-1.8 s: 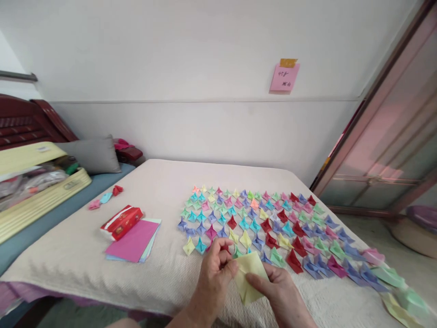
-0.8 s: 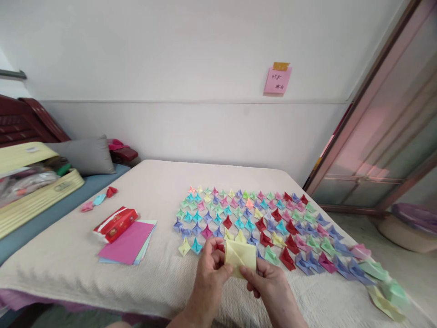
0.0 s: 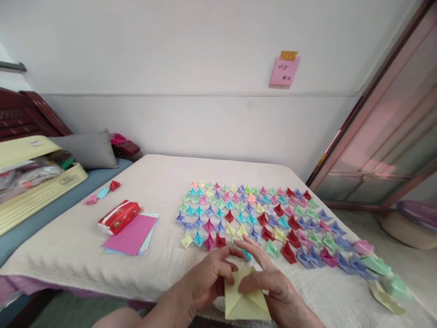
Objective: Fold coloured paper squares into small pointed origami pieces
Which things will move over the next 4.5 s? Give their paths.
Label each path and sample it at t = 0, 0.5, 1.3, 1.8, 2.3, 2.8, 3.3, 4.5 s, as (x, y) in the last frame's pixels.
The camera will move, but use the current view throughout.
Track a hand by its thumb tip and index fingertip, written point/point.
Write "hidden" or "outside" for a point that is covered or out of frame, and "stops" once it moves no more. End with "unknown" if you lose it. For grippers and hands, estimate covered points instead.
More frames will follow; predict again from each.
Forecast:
pale yellow origami paper: (246, 298) (248, 271) (250, 275) (247, 269) (248, 277) (241, 275) (242, 277) (239, 268)
left hand: (232, 284)/(243, 256) (245, 275)/(245, 274) (235, 266)/(242, 276) (242, 270)/(228, 270) (246, 275)/(236, 272) (247, 275)/(240, 281) (228, 249)/(240, 274) (255, 276)/(245, 282)
right hand: (239, 283)/(238, 294) (246, 269)/(247, 274) (261, 273)/(256, 280) (260, 280)/(245, 280) (252, 273)/(256, 286) (249, 274)/(253, 290) (250, 270)/(255, 288) (247, 268)/(251, 280)

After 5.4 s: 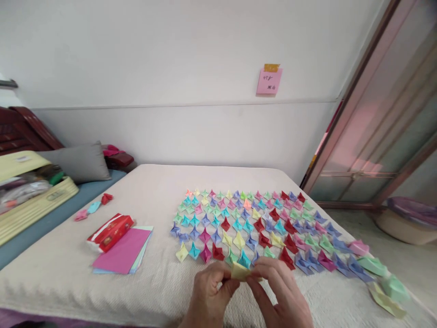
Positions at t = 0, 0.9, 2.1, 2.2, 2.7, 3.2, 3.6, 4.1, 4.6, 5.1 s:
pale yellow origami paper: (240, 272) (243, 276) (238, 283) (238, 282) (237, 275) (238, 280) (239, 281) (237, 279) (240, 276) (239, 272)
left hand: (240, 278)/(242, 282) (231, 264)/(235, 286) (236, 286)/(228, 280) (235, 285)/(225, 278) (235, 277)/(230, 266) (233, 280)/(231, 271) (239, 285)/(235, 282) (235, 278)/(237, 276) (234, 281)/(237, 286) (233, 276)/(236, 272)
right hand: (252, 276)/(250, 276) (246, 276)/(246, 290) (240, 282)/(248, 291) (241, 283)/(249, 287) (241, 275)/(248, 275) (239, 275)/(243, 284) (240, 273)/(244, 286) (239, 274)/(242, 282) (246, 283)/(249, 289) (248, 280)/(242, 279)

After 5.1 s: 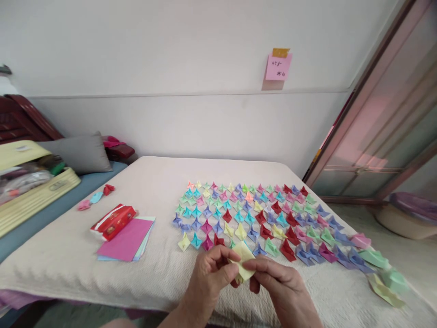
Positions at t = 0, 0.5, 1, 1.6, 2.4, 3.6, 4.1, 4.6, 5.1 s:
pale yellow origami paper: (242, 261) (238, 263) (242, 266) (242, 268) (241, 266) (243, 265) (247, 268) (244, 272) (242, 264)
left hand: (237, 266)/(240, 261) (231, 259)/(231, 248) (235, 259)/(238, 262) (237, 264)/(237, 262) (237, 267)/(236, 275) (237, 266)/(234, 252) (239, 267)/(237, 247) (244, 269)/(238, 247) (234, 255)/(228, 241)
right hand: (252, 270)/(246, 269) (248, 267)/(251, 268) (250, 266)/(253, 271) (251, 265)/(252, 270) (248, 272)/(253, 280) (243, 267)/(247, 273) (246, 269)/(256, 283) (241, 269)/(245, 283) (242, 266)/(248, 287)

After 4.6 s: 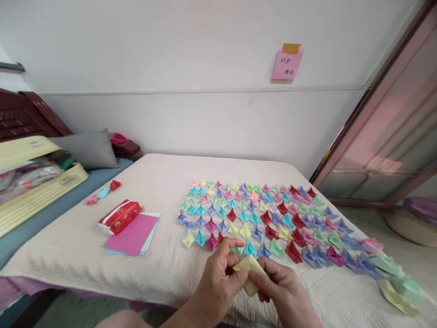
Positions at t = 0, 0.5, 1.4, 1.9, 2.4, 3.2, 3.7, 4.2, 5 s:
left hand: (251, 269)/(244, 246) (241, 253)/(235, 239) (239, 267)/(238, 270) (239, 249)/(248, 262) (247, 264)/(248, 265) (239, 265)/(245, 271) (243, 264)/(245, 256) (242, 255)/(241, 266) (255, 272)/(247, 274)
right hand: (248, 268)/(252, 282) (249, 266)/(254, 286) (269, 258)/(267, 242) (256, 267)/(259, 276) (249, 268)/(252, 272) (256, 278)/(251, 277) (257, 277)/(249, 271) (255, 279)/(242, 270) (253, 272)/(256, 288)

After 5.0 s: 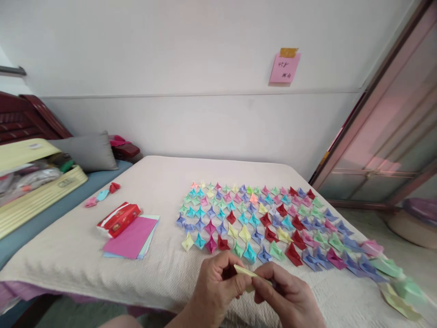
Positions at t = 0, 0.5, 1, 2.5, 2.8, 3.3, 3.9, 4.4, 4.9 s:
pale yellow origami paper: (246, 273) (249, 285) (248, 286) (247, 267) (247, 270) (255, 271) (247, 274) (246, 275) (244, 271)
left hand: (254, 275)/(246, 278) (251, 275)/(241, 290) (248, 270)/(241, 289) (252, 274)/(250, 280) (254, 274)/(249, 286) (248, 266)/(248, 277) (246, 270)/(242, 272) (245, 271)/(241, 272) (245, 276)/(240, 275)
right hand: (252, 275)/(255, 292) (251, 279)/(254, 297) (248, 279)/(254, 300) (258, 279)/(258, 269) (256, 281)/(251, 278) (256, 266)/(257, 280) (251, 270)/(252, 281) (251, 271)/(255, 281) (245, 271)/(253, 281)

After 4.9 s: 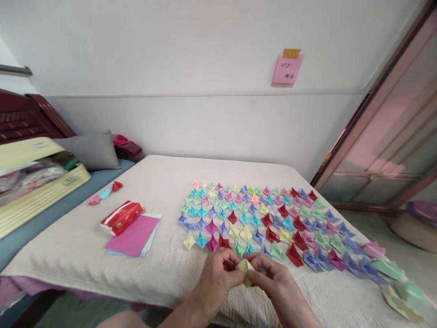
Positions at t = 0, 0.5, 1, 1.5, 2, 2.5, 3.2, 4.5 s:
pale yellow origami paper: (246, 270) (247, 270) (245, 281) (245, 279) (246, 267) (248, 268) (248, 276) (249, 273)
left hand: (247, 275)/(242, 274) (246, 270)/(243, 271) (246, 271)/(240, 279) (244, 267)/(238, 252) (245, 271)/(240, 252) (247, 273)/(242, 266) (245, 270)/(243, 272) (244, 273)/(246, 276)
right hand: (247, 270)/(255, 279) (245, 271)/(252, 277) (245, 275)/(249, 283) (243, 270)/(250, 273) (243, 265)/(244, 280) (248, 271)/(255, 266) (246, 267)/(252, 274) (251, 272)/(255, 277)

